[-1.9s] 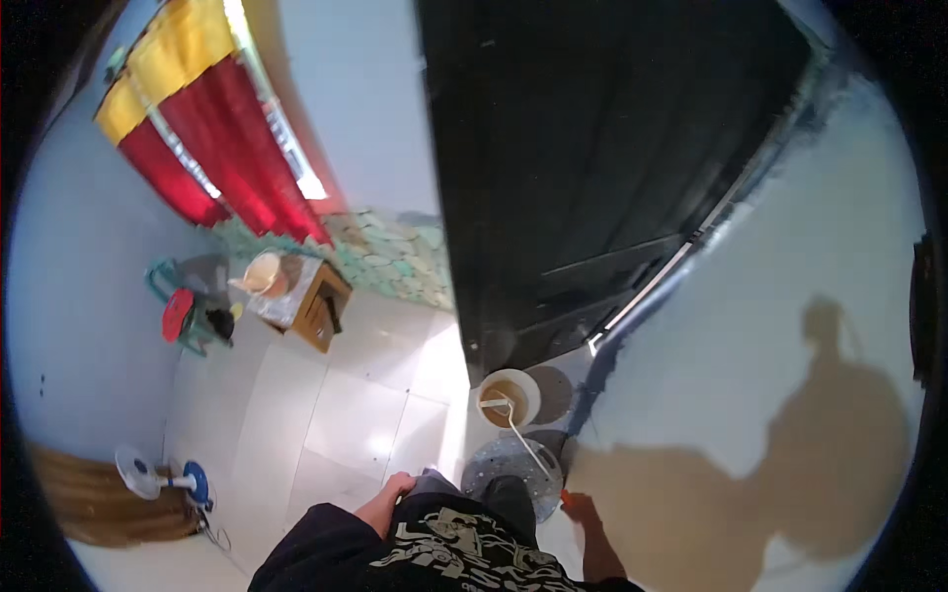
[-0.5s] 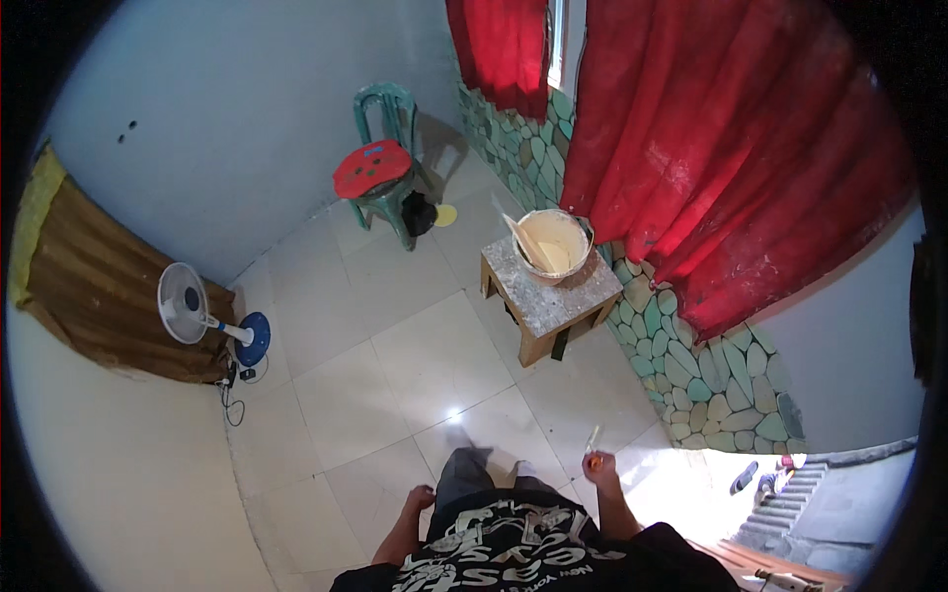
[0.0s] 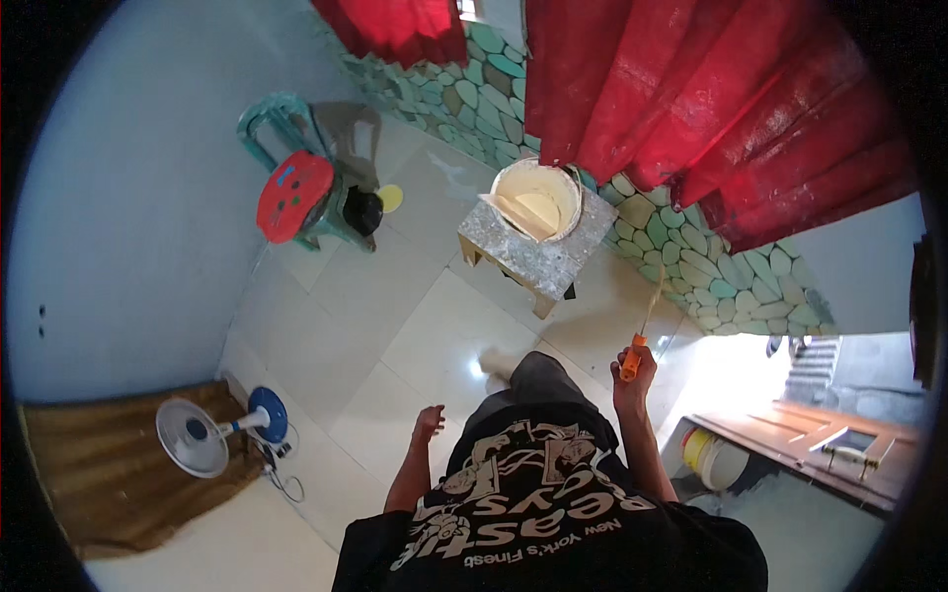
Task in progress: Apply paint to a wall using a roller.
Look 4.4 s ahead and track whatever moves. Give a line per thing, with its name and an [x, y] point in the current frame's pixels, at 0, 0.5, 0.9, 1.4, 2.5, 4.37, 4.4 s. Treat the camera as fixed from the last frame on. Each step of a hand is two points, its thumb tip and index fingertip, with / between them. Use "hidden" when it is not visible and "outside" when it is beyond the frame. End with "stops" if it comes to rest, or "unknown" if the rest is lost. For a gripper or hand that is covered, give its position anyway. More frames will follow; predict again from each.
paint roller with orange handle: [646, 324] [558, 262] [520, 225] [528, 199] [536, 206] stops
left hand: [438, 405]/[439, 406] [453, 272]/[457, 274] [478, 230]/[477, 229] [474, 238]/[489, 218] [472, 260]/[490, 234] stops
right hand: [636, 348]/[631, 345] [548, 322]/[566, 300] [509, 262]/[506, 248] [500, 226]/[515, 211] [531, 232]/[533, 214] stops

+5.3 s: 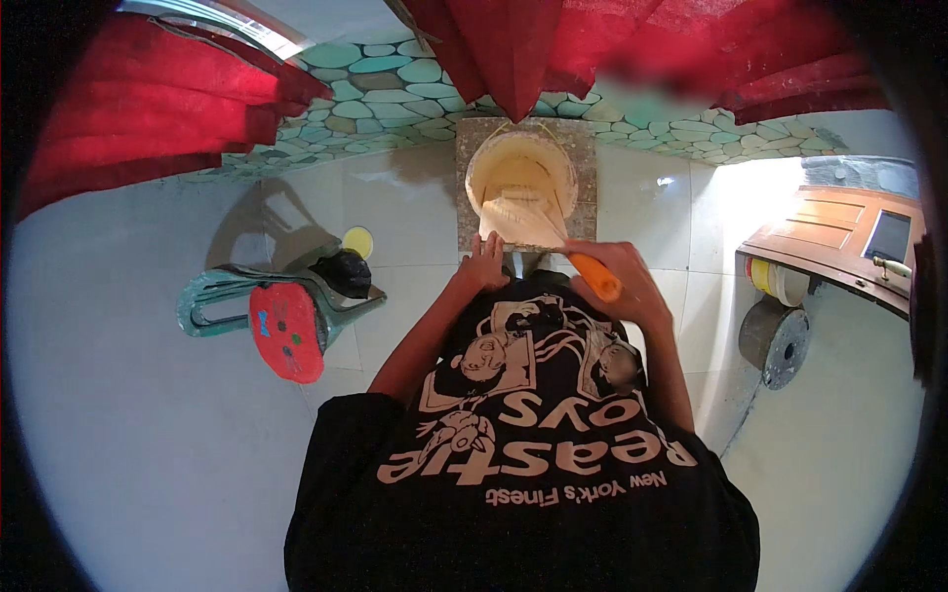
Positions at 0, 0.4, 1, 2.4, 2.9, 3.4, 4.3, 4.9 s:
paint roller with orange handle: [569, 246] [575, 248] [564, 240] [582, 242] [606, 288] [600, 294] [608, 373] [570, 455]
left hand: [502, 283]/[494, 240] [502, 284]/[492, 239] [503, 283]/[492, 237] [501, 276]/[487, 238] [497, 255]/[489, 242] [483, 273]/[477, 271] [492, 278]/[487, 275] [578, 335]/[577, 329]
right hand: [577, 286]/[569, 254] [585, 286]/[577, 255] [573, 278]/[566, 248] [582, 275]/[580, 250] [628, 342]/[604, 316] [614, 362]/[620, 347] [534, 426]/[542, 423] [511, 451]/[508, 449]

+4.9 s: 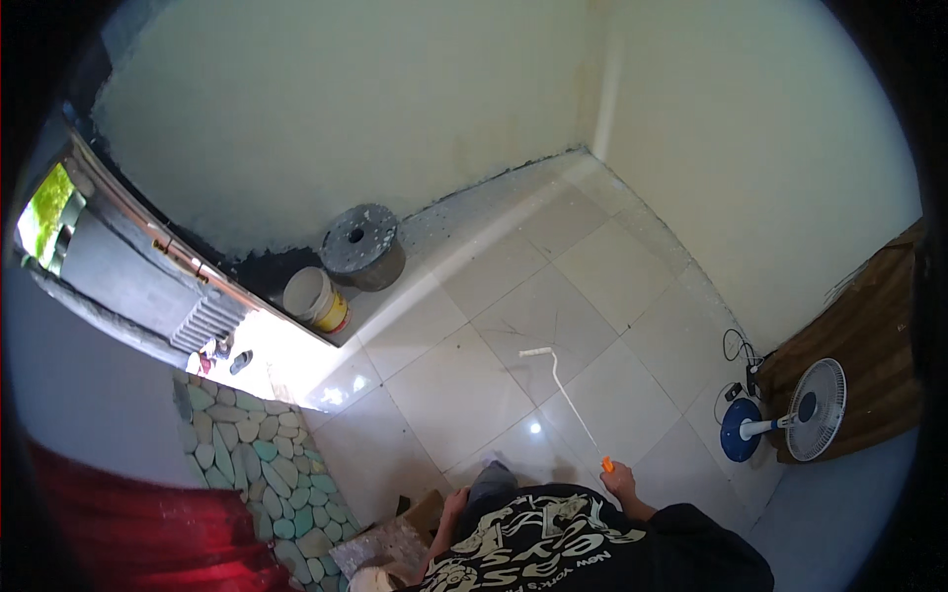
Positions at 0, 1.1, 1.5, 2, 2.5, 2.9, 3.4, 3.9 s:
paint roller with orange handle: [573, 407] [584, 277] [588, 211] [603, 168] [618, 134] [609, 117] [604, 128] [600, 134]
left hand: [466, 492]/[465, 490] [463, 346]/[461, 348] [480, 270]/[480, 275] [507, 203]/[505, 210] [546, 194]/[544, 198] [570, 181]/[569, 186] [599, 162]/[592, 171] [621, 173]/[615, 185]
right hand: [602, 474]/[605, 472] [579, 333]/[585, 337] [584, 253]/[584, 258] [600, 189]/[600, 196] [622, 149]/[626, 152] [617, 129]/[618, 127] [615, 140]/[613, 139] [614, 143]/[611, 142]

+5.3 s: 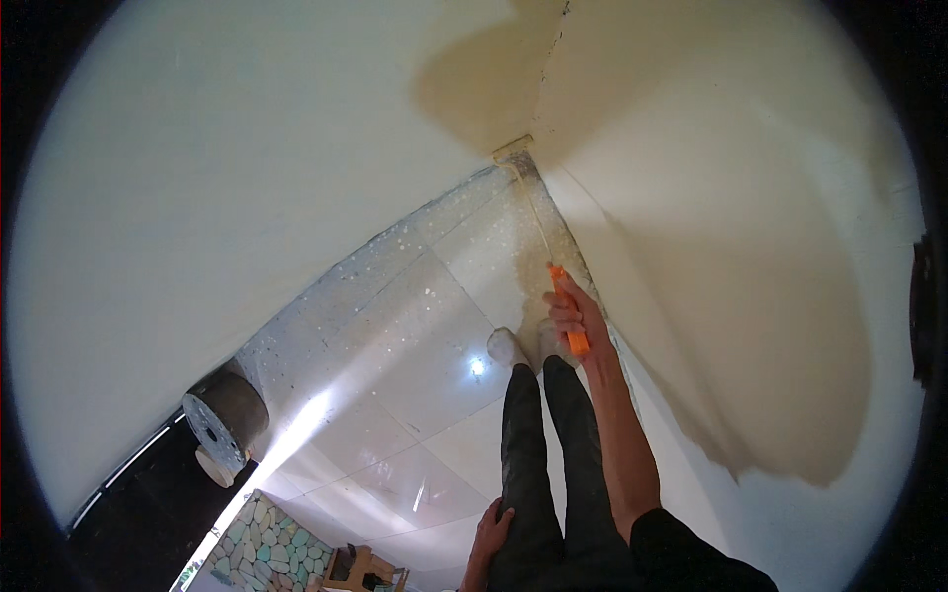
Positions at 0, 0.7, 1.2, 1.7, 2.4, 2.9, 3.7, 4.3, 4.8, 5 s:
paint roller with orange handle: [542, 234] [536, 240] [521, 236] [546, 218] [526, 248] [510, 264] [536, 256] [558, 206] [552, 218] [555, 217]
right hand: [567, 280]/[551, 269] [533, 282]/[532, 266] [520, 270]/[526, 259] [550, 250]/[543, 239] [531, 313]/[528, 277] [499, 343]/[502, 300] [543, 308]/[536, 289] [558, 240]/[559, 236] [556, 261]/[551, 246] [558, 260]/[556, 248]

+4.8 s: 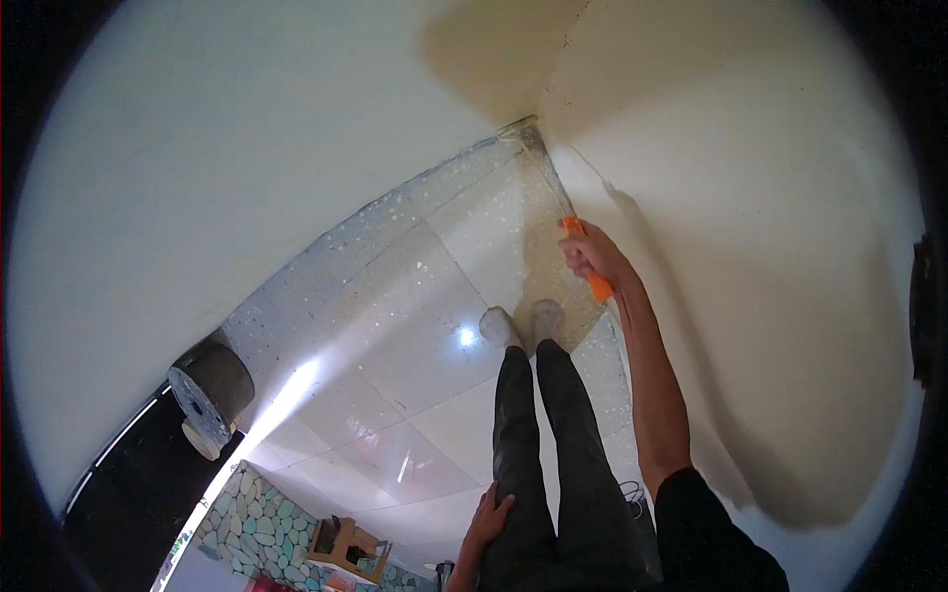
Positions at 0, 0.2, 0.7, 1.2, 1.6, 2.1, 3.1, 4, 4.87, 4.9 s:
paint roller with orange handle: [558, 200] [562, 199] [558, 194] [559, 202] [565, 204] [558, 213] [555, 232] [573, 189] [584, 214] [587, 206]
right hand: [559, 247]/[555, 229] [561, 246]/[560, 233] [552, 241]/[548, 222] [555, 250]/[550, 230] [565, 255]/[560, 234] [559, 266]/[555, 244] [558, 287]/[556, 273] [593, 246]/[583, 214] [611, 293]/[606, 252] [612, 281]/[608, 241]

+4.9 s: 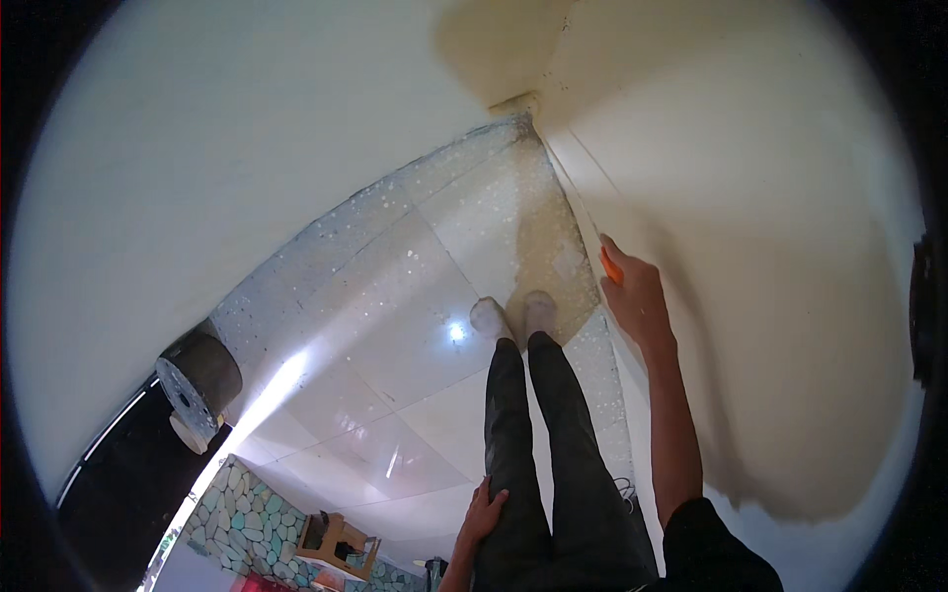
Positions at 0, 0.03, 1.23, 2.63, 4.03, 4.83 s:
paint roller with orange handle: [578, 198] [581, 191] [571, 192] [568, 234] [533, 235] [510, 248]
right hand: [605, 279]/[600, 238] [606, 267]/[601, 226] [596, 264]/[594, 228] [588, 312]/[590, 270] [557, 309]/[551, 274] [537, 320]/[531, 281]

